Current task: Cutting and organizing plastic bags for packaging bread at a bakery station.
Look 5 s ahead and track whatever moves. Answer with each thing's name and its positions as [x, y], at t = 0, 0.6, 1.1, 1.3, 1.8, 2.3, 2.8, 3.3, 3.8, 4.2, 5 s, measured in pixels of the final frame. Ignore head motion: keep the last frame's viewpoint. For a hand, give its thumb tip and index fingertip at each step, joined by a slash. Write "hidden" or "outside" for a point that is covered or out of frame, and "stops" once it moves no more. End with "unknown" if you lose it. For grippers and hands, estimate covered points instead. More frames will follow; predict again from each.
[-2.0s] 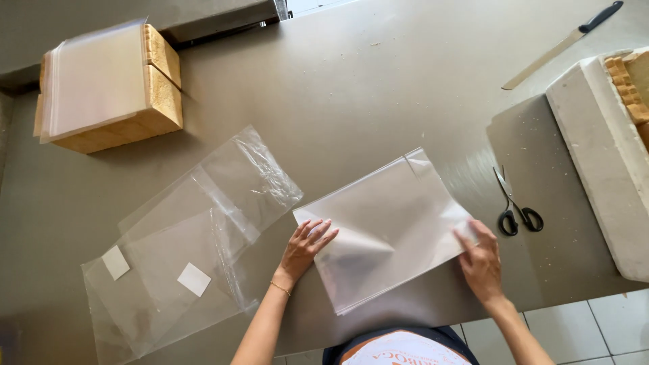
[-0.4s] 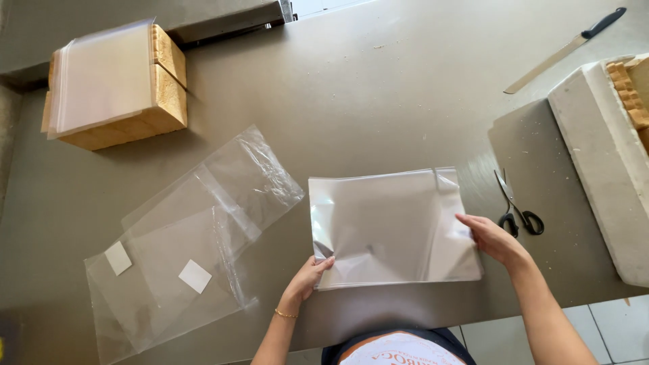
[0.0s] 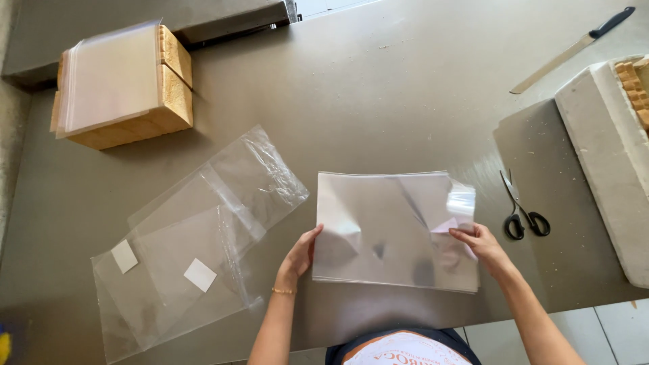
stack of clear plastic bags: [396, 230] [410, 221] [409, 254] [408, 241] [391, 234] [380, 233] [384, 220] [388, 217] [394, 230] [395, 223] [390, 219]
left hand: [319, 225]/[327, 231] [352, 240]/[357, 228] [354, 252]/[356, 238] [353, 256]/[353, 234] [337, 241]/[335, 238] [322, 239]/[323, 240] [375, 273]/[391, 269] [401, 255]/[403, 268] [291, 242]/[318, 243] [326, 232]/[325, 232] [325, 229]/[321, 233]
right hand: [451, 236]/[451, 229] [496, 235]/[468, 222] [479, 224]/[464, 214] [475, 226]/[463, 213] [454, 230]/[453, 225] [458, 265]/[457, 257] [453, 261]/[450, 257] [453, 263]/[454, 264] [464, 274]/[463, 268] [461, 242]/[461, 246] [442, 248]/[446, 250]

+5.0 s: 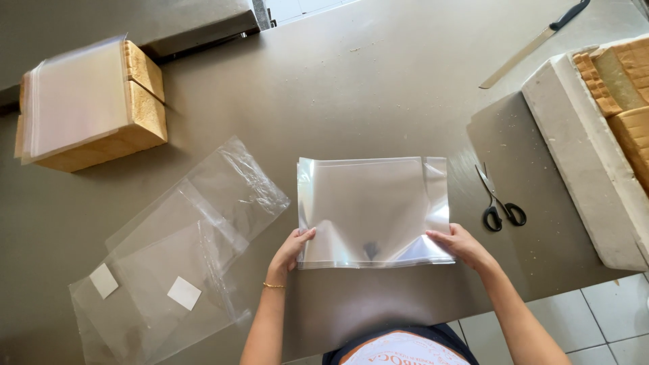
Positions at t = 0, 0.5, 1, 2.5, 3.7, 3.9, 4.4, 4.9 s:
stack of clear plastic bags: [374, 213] [371, 209] [364, 209] [367, 206] [362, 212] stops
black-handled scissors: [495, 200] [495, 200] [495, 200] [439, 294] [431, 271] [431, 271] [430, 270] [426, 264]
left hand: [312, 228]/[309, 232] [374, 259]/[392, 258] [398, 240]/[410, 262] [410, 245]/[419, 263] [407, 249]/[416, 267] stops
right hand: [426, 236]/[430, 238] [427, 235]/[429, 241] [417, 233]/[423, 238] [439, 310]/[425, 307] [426, 281]/[419, 288] [426, 283]/[421, 288] [426, 282]/[420, 286] [420, 278]/[416, 281]

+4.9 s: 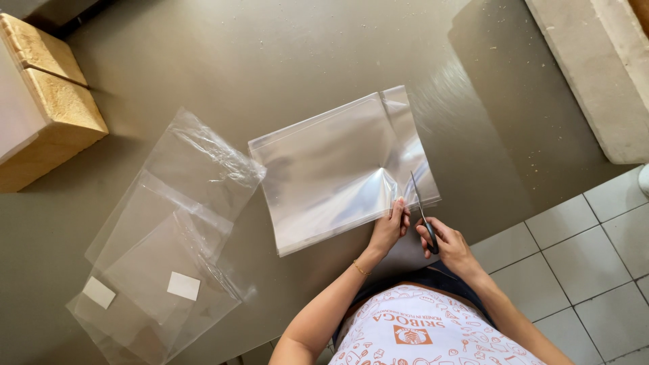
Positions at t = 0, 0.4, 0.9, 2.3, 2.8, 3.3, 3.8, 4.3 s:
stack of clear plastic bags: [344, 170] [345, 174] [344, 177] [345, 183] [346, 186] [346, 189] stops
black-handled scissors: [423, 216] [421, 212] [420, 209] [417, 203] [416, 201] [416, 199] [416, 196] [413, 194]
left hand: [400, 201]/[410, 216] [401, 205]/[411, 220] [401, 206]/[410, 222] [401, 210]/[409, 228] [404, 212]/[410, 230] [408, 215]/[412, 240] [406, 220]/[411, 238] [406, 220]/[411, 238]
right hand: [419, 228]/[415, 230] [414, 224]/[410, 231] [411, 224]/[410, 228] [410, 218]/[412, 229] [414, 216]/[413, 221] [411, 210]/[412, 223] [411, 208]/[416, 222] [412, 204]/[413, 213]

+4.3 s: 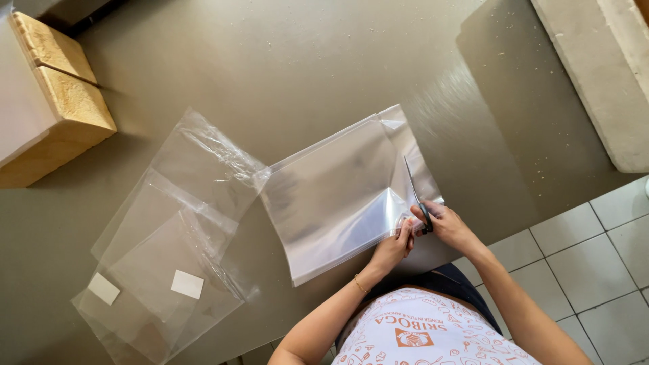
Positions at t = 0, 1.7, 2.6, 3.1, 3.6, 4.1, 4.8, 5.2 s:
black-handled scissors: [417, 198] [413, 194] [413, 191] [412, 188] [411, 186] [409, 183] [416, 186] [500, 199]
left hand: [408, 224]/[413, 241] [410, 235]/[416, 239] [404, 226]/[412, 244] [410, 241]/[417, 236] [412, 230]/[416, 249] [411, 229]/[416, 252] [353, 207]/[346, 184] [330, 212]/[308, 196]
right hand: [415, 208]/[415, 217] [408, 204]/[422, 220] [405, 200]/[423, 217] [404, 199]/[419, 215] [403, 196]/[418, 212] [402, 195]/[414, 209] [414, 199]/[428, 217] [499, 213]/[490, 210]

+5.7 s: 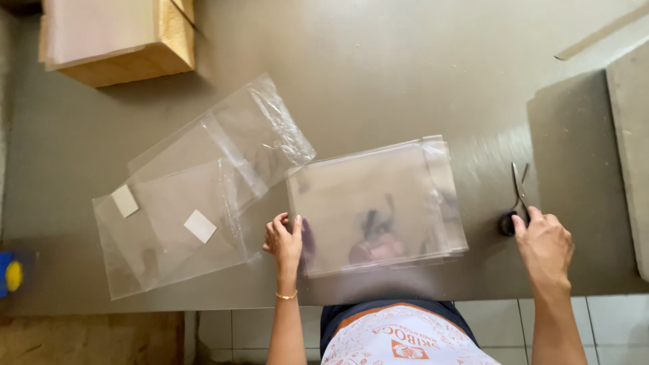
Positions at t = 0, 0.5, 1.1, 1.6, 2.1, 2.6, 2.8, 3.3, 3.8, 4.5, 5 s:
stack of clear plastic bags: [375, 206] [377, 219] [397, 204] [408, 195] [394, 204] [388, 208] [387, 208] [397, 213] [406, 159] [400, 226] [430, 207]
black-handled scissors: [520, 200] [537, 216] stops
bunch of clear plastic offcut strips: hidden [455, 199] [489, 199] [512, 188] [494, 187] [495, 194] [495, 191] [559, 210] stops
left hand: [301, 219]/[286, 216] [325, 218]/[312, 216] [354, 207]/[351, 214] [363, 201]/[366, 196] [345, 207]/[341, 201] [338, 204]/[343, 202] [338, 203]/[341, 206] [344, 206]/[342, 222] [355, 188]/[361, 176] [361, 242]/[372, 234] [362, 208]/[356, 230]
right hand: [513, 219]/[529, 212] [436, 214]/[453, 216] [461, 206]/[473, 192] [478, 209]/[492, 191] [473, 209]/[481, 198] [471, 211]/[473, 206] [476, 206]/[478, 202] [446, 175]/[438, 144] [522, 114]/[518, 119] [480, 240]/[472, 237] [497, 151]/[504, 140]

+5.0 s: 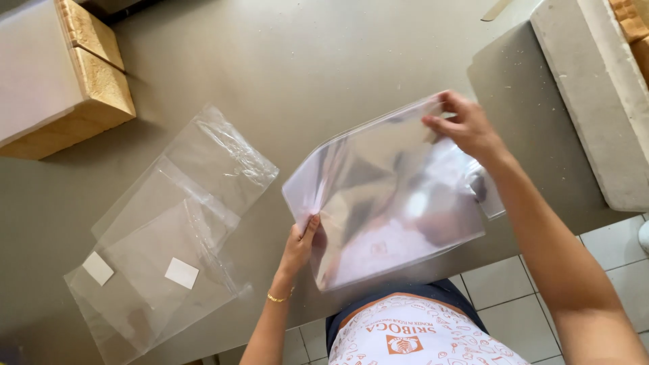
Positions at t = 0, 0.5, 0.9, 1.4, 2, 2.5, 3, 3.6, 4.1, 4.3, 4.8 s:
stack of clear plastic bags: [380, 193] [361, 194] [351, 187] [352, 181] [351, 181] [363, 204] [360, 174] [368, 180] [360, 184] [358, 184] [348, 174]
bunch of clear plastic offcut strips: [479, 182] [479, 182] [479, 182] [479, 182] [479, 182] [448, 223] [438, 197] [445, 166] [472, 172] [475, 172] [465, 137]
left hand: [316, 213]/[318, 236] [305, 210]/[308, 210] [278, 224]/[296, 215] [286, 239]/[306, 225] [348, 226]/[359, 218] [298, 211]/[306, 217] [316, 210]/[320, 208] [320, 209]/[323, 207] [314, 209]/[314, 211] [313, 204]/[314, 210] [307, 199]/[309, 210]
right hand: [425, 122]/[429, 109] [419, 181]/[424, 175] [411, 178]/[418, 176] [413, 182]/[420, 179] [411, 184]/[416, 180] [425, 195]/[427, 186] [419, 171]/[419, 169] [424, 163]/[428, 164] [435, 186]/[436, 182] [442, 196]/[442, 187] [438, 163]/[437, 129]

